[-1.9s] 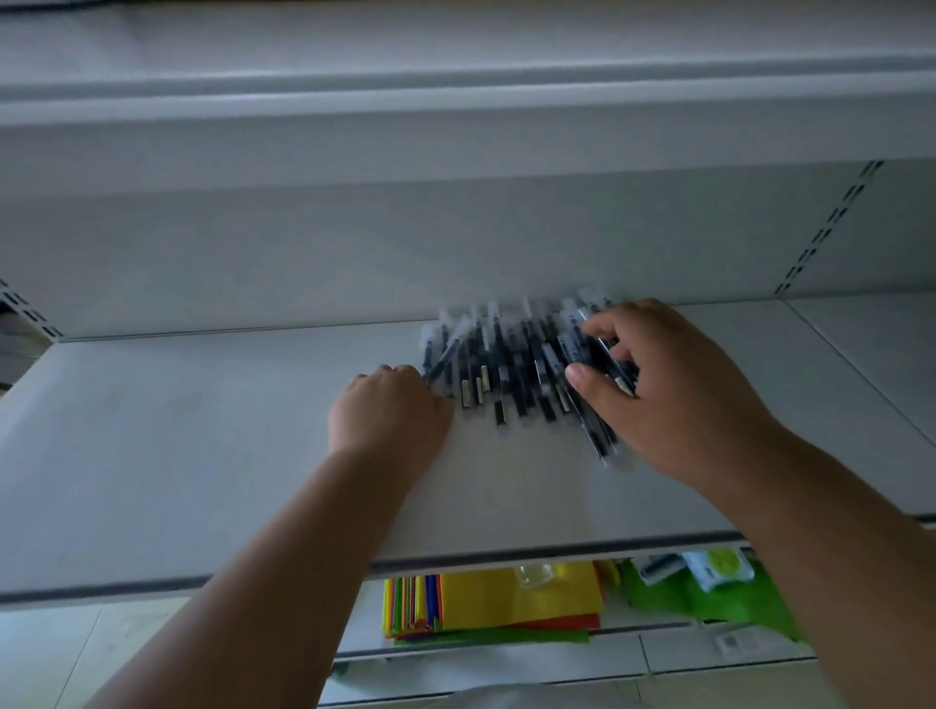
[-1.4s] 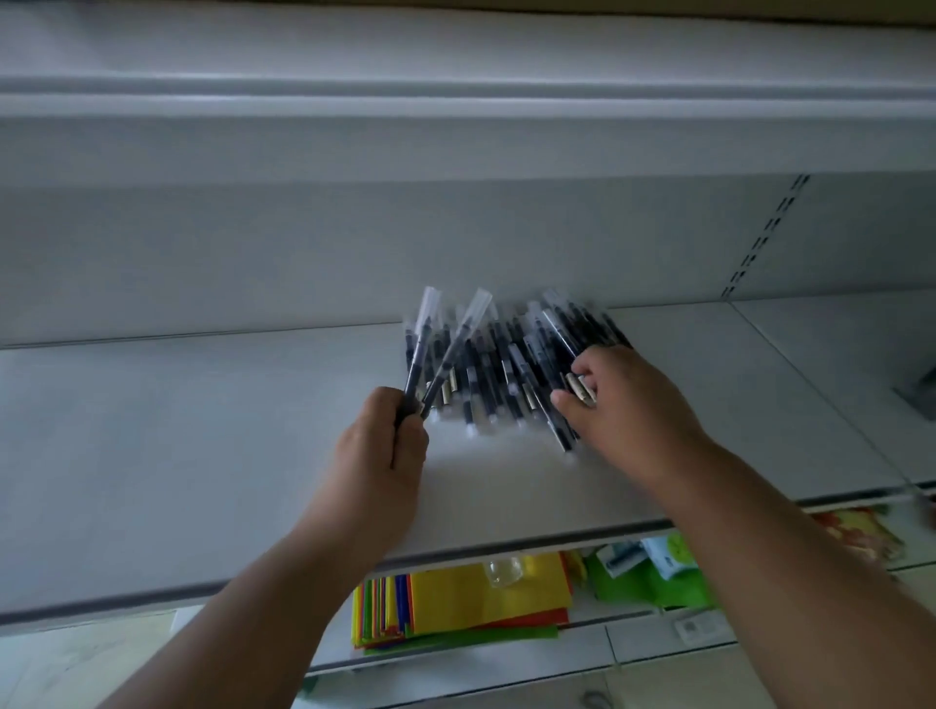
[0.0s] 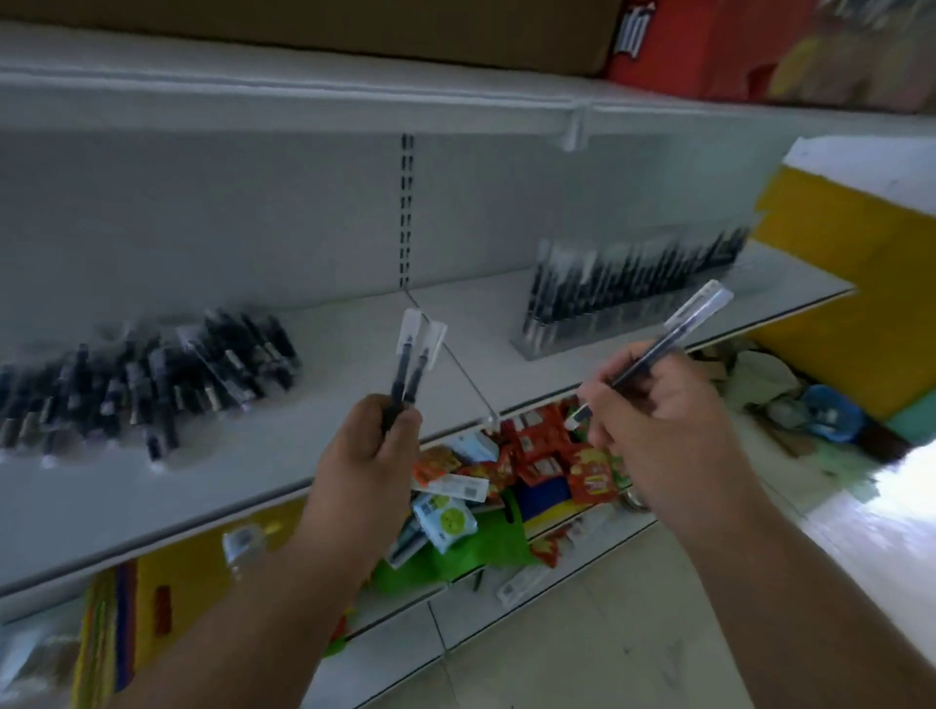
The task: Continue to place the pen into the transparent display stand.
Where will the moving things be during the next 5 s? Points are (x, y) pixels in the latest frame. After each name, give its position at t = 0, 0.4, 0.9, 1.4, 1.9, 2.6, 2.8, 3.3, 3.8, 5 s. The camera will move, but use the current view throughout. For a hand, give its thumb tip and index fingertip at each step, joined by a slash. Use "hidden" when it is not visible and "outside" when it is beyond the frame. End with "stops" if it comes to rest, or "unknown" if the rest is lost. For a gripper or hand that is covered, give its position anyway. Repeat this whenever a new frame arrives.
black pen with clear cap: (654, 351) (908, 371) (917, 307) (805, 221) (774, 221) (774, 245) (780, 239) stops
black pen with clear cap: (421, 365) (718, 363) (802, 290) (775, 269) (775, 277) (777, 260) (803, 252) (803, 217) (777, 243) (777, 241)
black pen with clear cap: (404, 361) (702, 356) (792, 284) (767, 265) (771, 274) (770, 257) (786, 255) (762, 255) (759, 259) (803, 217)
left hand: (415, 413)/(422, 429) (694, 393)/(700, 429) (780, 312)/(776, 340) (773, 293)/(774, 316) (783, 295)/(783, 318) (775, 286)/(785, 301) (786, 283)/(801, 296) (766, 285)/(783, 293) (764, 286)/(777, 297) (770, 290)/(735, 277)
right hand: (586, 382)/(592, 384) (868, 369)/(862, 376) (917, 293)/(908, 304) (811, 214)/(810, 220) (777, 208)/(780, 215) (780, 229)/(783, 236) (807, 251)/(805, 263) (800, 201)/(801, 211) (769, 233)/(772, 229) (796, 204)/(801, 208)

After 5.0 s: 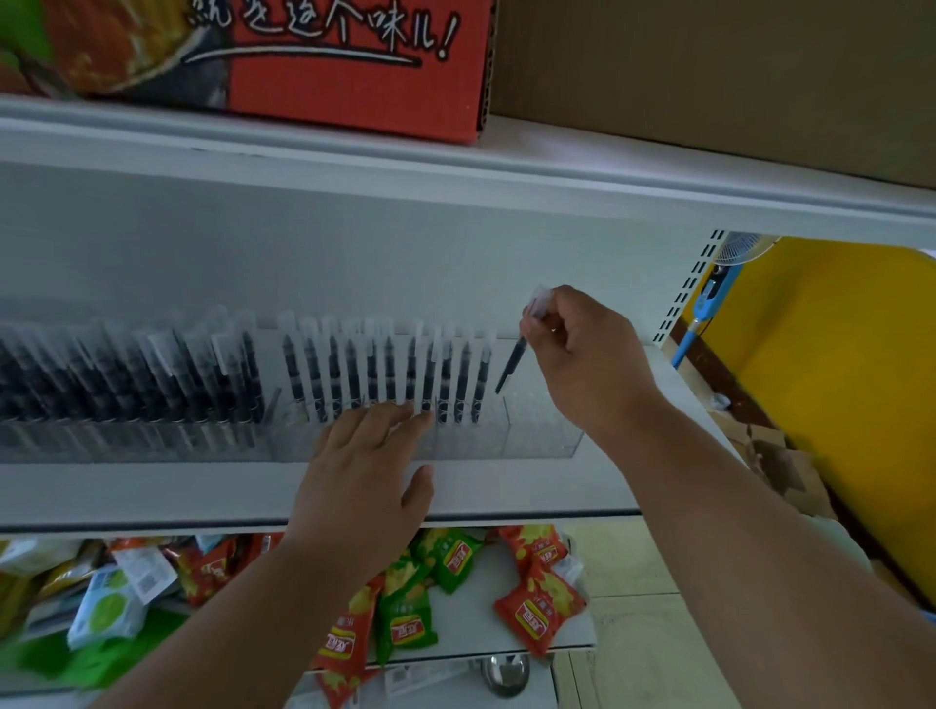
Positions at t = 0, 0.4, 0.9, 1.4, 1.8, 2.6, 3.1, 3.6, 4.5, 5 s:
black pen with clear cap: (521, 345) (498, 373) stops
left hand: (424, 466)/(417, 420) (419, 470)/(417, 420) (421, 457)/(413, 414) (169, 608)/(168, 560) outside outside outside outside outside outside
right hand: (527, 318)/(527, 327) (496, 356)/(503, 363) (495, 394)/(508, 360) (200, 479)/(220, 406) outside outside outside outside outside outside

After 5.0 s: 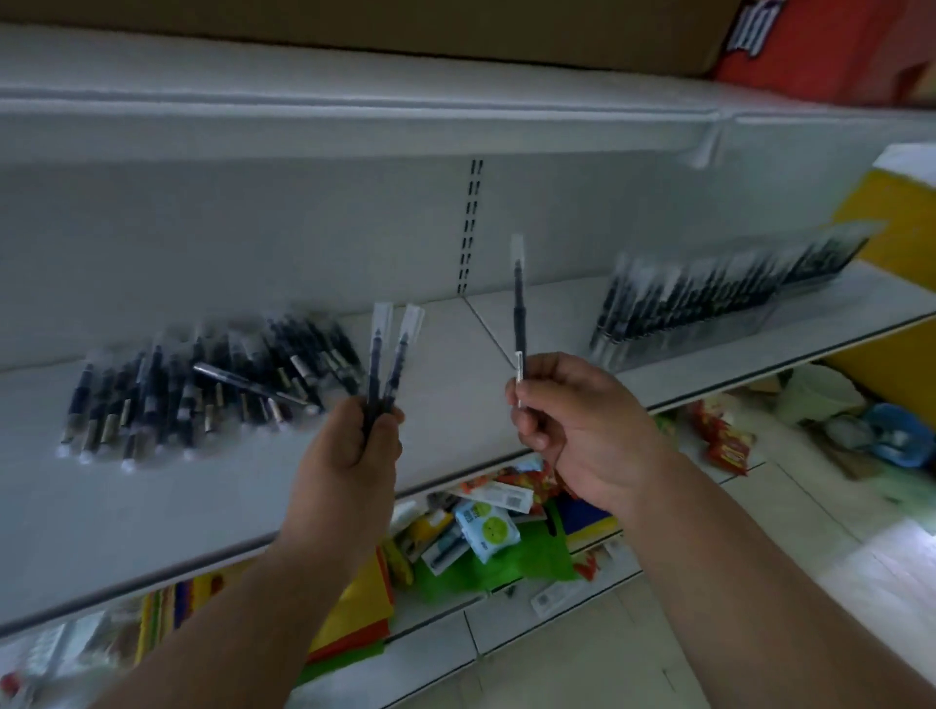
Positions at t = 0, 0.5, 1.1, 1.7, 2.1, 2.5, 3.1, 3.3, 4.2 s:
black pen with clear cap: (519, 314) outside outside outside outside outside stops
black pen with clear cap: (401, 358) outside outside outside outside outside outside outside outside
black pen with clear cap: (376, 358) (922, 431) outside outside outside outside outside outside outside
left hand: (384, 419)/(397, 431) (834, 461)/(859, 485) (928, 333)/(921, 366) (891, 301)/(895, 328) (879, 294)/(890, 314) (892, 288)/(903, 303) (880, 291)/(899, 304) (882, 292)/(898, 305) (884, 305)/(850, 275)
right hand: (510, 398)/(512, 385) outside outside (923, 225)/(922, 227) (856, 252)/(874, 258) (910, 262)/(908, 274) (905, 224)/(914, 231) (870, 248)/(871, 256) (926, 209)/(930, 219)

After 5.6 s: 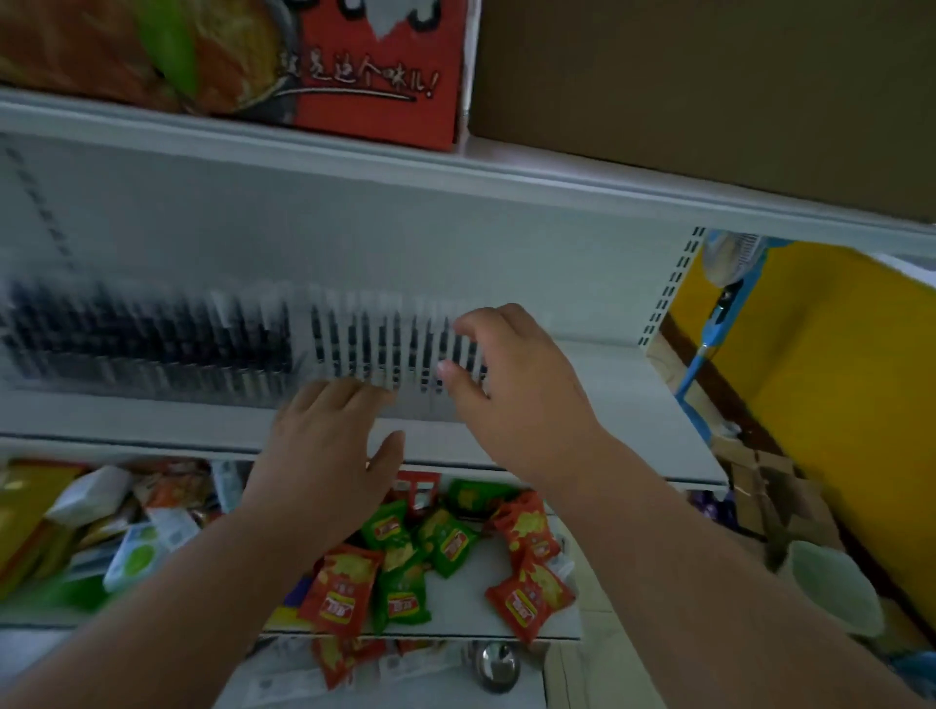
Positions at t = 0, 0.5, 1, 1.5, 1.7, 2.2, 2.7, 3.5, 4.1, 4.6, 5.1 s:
black pen with clear cap: hidden hidden outside outside outside outside outside outside outside outside (381, 488)
black pen with clear cap: hidden hidden hidden hidden hidden hidden outside outside outside outside (303, 405)
black pen with clear cap: hidden hidden hidden hidden hidden hidden outside outside outside outside (280, 394)
left hand: (397, 433)/(385, 394) outside outside outside outside outside outside outside outside outside (246, 463)/(243, 490)
right hand: (445, 361)/(458, 330) outside outside outside outside outside outside outside outside outside (310, 455)/(346, 474)

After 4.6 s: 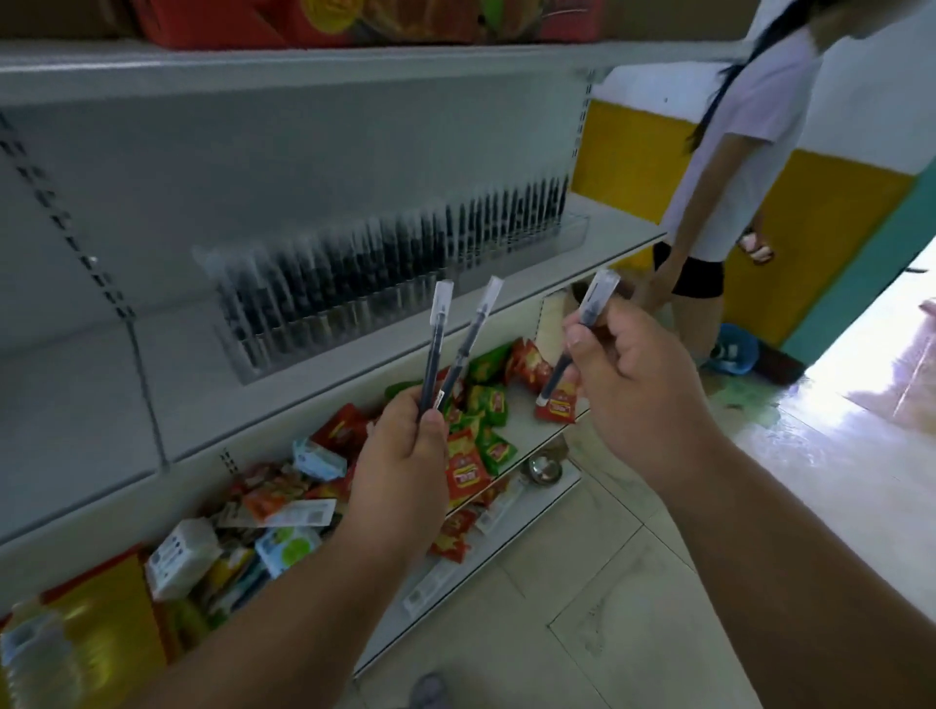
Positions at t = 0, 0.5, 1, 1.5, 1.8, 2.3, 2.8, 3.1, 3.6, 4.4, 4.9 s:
black pen with clear cap: (578, 336) (646, 233) (603, 165) (567, 194) stops
black pen with clear cap: (469, 341) (559, 232) (577, 205) (575, 210) (575, 206) (570, 200) (485, 184) (468, 226) hidden hidden hidden
black pen with clear cap: (436, 344) (537, 236) (567, 209) (566, 212) (566, 208) (555, 208) (464, 228) (447, 238) (486, 226) (479, 222) (479, 219)
left hand: (429, 405)/(453, 424) (544, 281)/(554, 294) (583, 241)/(592, 248) (585, 244)/(591, 247) (579, 247)/(598, 241) (568, 246)/(581, 244) (488, 268)/(497, 274) (474, 275)/(476, 288) (490, 258)/(494, 269) (484, 286)/(462, 268) (486, 294)/(463, 265)
right hand: (572, 322)/(566, 333) (656, 203)/(651, 219) (616, 149)/(615, 154) (572, 169)/(575, 177) (571, 184)/(579, 187) (570, 190)/(580, 197) (481, 174)/(496, 180) (458, 221)/(474, 227) (484, 191)/(491, 205) (470, 203)/(474, 211) (472, 222)/(478, 222)

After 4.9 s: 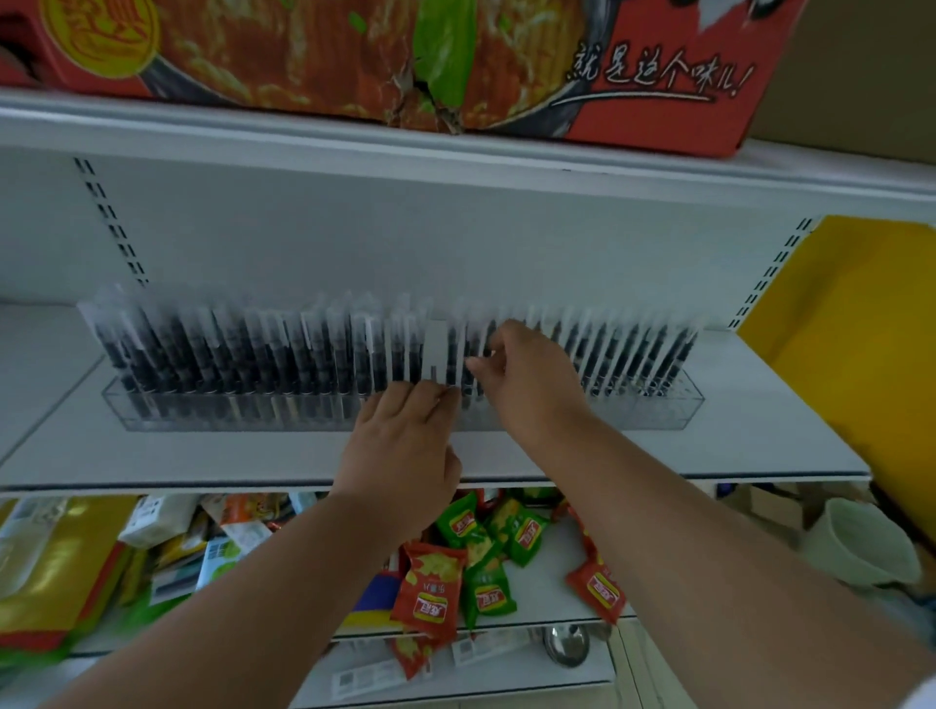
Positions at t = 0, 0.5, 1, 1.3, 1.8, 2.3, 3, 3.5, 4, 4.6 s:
left hand: (446, 454)/(446, 398) (394, 488)/(381, 445) outside outside outside outside outside outside outside outside
right hand: (472, 353)/(490, 352) (418, 419)/(427, 382) outside outside outside outside outside outside outside outside

